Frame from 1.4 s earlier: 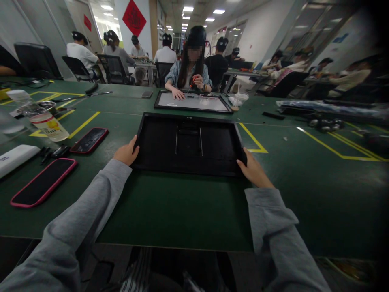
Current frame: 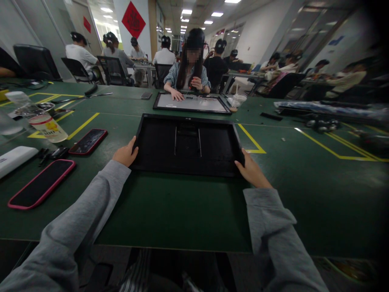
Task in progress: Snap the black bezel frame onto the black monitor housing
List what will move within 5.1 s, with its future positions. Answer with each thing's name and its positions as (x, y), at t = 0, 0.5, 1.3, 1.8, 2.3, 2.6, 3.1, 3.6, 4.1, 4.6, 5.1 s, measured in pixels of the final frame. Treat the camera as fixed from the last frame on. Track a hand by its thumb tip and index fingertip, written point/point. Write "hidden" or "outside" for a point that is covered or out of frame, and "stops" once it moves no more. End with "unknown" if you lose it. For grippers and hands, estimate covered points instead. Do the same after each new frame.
black bezel frame: (187, 144) (188, 145) (187, 145) (187, 145) (187, 144) (187, 144) (187, 144) (187, 144) (187, 145) (191, 131) (198, 114)
left hand: (138, 148)/(134, 137) (138, 148)/(134, 137) (138, 148)/(134, 137) (138, 148)/(134, 137) (138, 148)/(134, 137) (138, 148)/(134, 137) (138, 148)/(134, 137) (138, 148)/(134, 137) (138, 148)/(134, 137) (132, 140)/(128, 125) (128, 137)/(118, 119)
right hand: (236, 160)/(241, 147) (236, 160)/(241, 147) (235, 160)/(241, 147) (236, 160)/(242, 147) (236, 160)/(242, 148) (235, 161)/(242, 148) (235, 160)/(242, 147) (236, 160)/(242, 148) (238, 160)/(242, 148) (253, 152)/(257, 139) (266, 151)/(282, 135)

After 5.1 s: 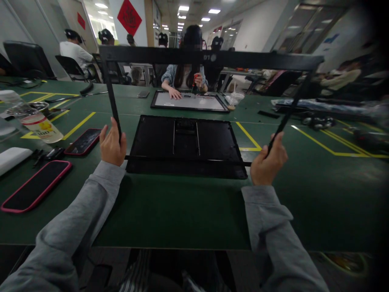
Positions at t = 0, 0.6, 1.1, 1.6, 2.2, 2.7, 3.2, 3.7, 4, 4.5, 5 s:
black bezel frame: (196, 112) (186, 142) (186, 143) (186, 145) (230, 138) (224, 140) (181, 141) (180, 138) (190, 109) (181, 134) (180, 142)
black monitor housing: (186, 146) (186, 146) (185, 146) (186, 147) (230, 141) (223, 143) (180, 142) stops
left hand: (124, 137)/(114, 118) (134, 147)/(132, 135) (135, 148)/(132, 136) (138, 149)/(133, 138) (191, 145)/(183, 133) (179, 142)/(174, 131) (130, 144)/(127, 137) (129, 142)/(127, 136) (118, 135)/(108, 121) (126, 141)/(124, 133) (131, 145)/(128, 139)
right hand: (264, 149)/(279, 133) (242, 155)/(244, 145) (239, 156)/(241, 146) (242, 156)/(241, 148) (248, 157)/(249, 149) (266, 161)/(276, 153) (232, 153)/(236, 146) (234, 153)/(235, 143) (259, 148)/(273, 133) (239, 151)/(241, 140) (233, 155)/(234, 146)

